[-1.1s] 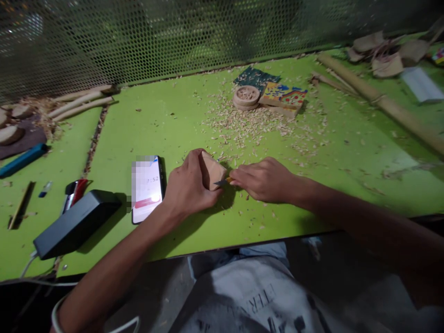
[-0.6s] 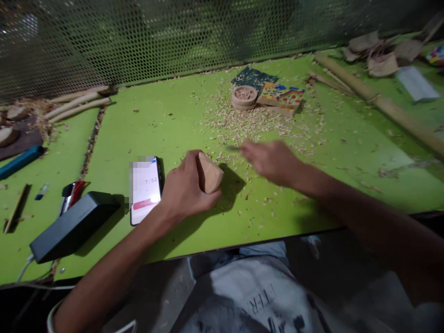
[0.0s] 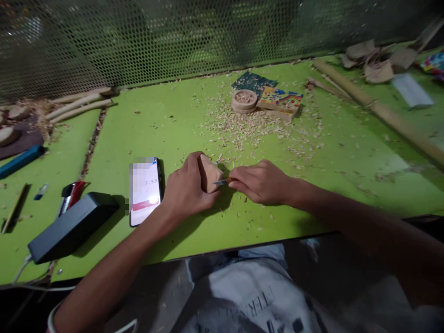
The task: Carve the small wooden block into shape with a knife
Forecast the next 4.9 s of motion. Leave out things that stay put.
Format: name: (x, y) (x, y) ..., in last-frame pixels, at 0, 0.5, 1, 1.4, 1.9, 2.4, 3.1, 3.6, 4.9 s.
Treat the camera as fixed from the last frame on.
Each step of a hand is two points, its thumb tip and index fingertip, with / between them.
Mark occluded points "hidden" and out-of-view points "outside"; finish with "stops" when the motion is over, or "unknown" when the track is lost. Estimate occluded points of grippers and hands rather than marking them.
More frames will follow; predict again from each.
small wooden block: (210, 173) (210, 173) (213, 176) (214, 182) (214, 184) (212, 185) (209, 176) (205, 174) (203, 172)
small carving knife: (226, 181) (225, 180) (244, 143) (228, 183) (223, 188) (224, 184) (235, 154) (239, 143) (206, 181)
left hand: (217, 187)/(203, 157) (216, 188)/(201, 157) (220, 193)/(209, 161) (223, 199)/(230, 172) (222, 202)/(236, 181) (221, 202)/(232, 186) (215, 193)/(222, 173) (215, 190)/(221, 169) (216, 188)/(218, 166)
right hand: (230, 184)/(232, 180) (229, 184)/(231, 180) (246, 148)/(245, 148) (230, 187)/(230, 182) (225, 190)/(227, 186) (226, 187)/(227, 182) (232, 162)/(234, 158) (236, 149)/(241, 148) (206, 183)/(218, 180)

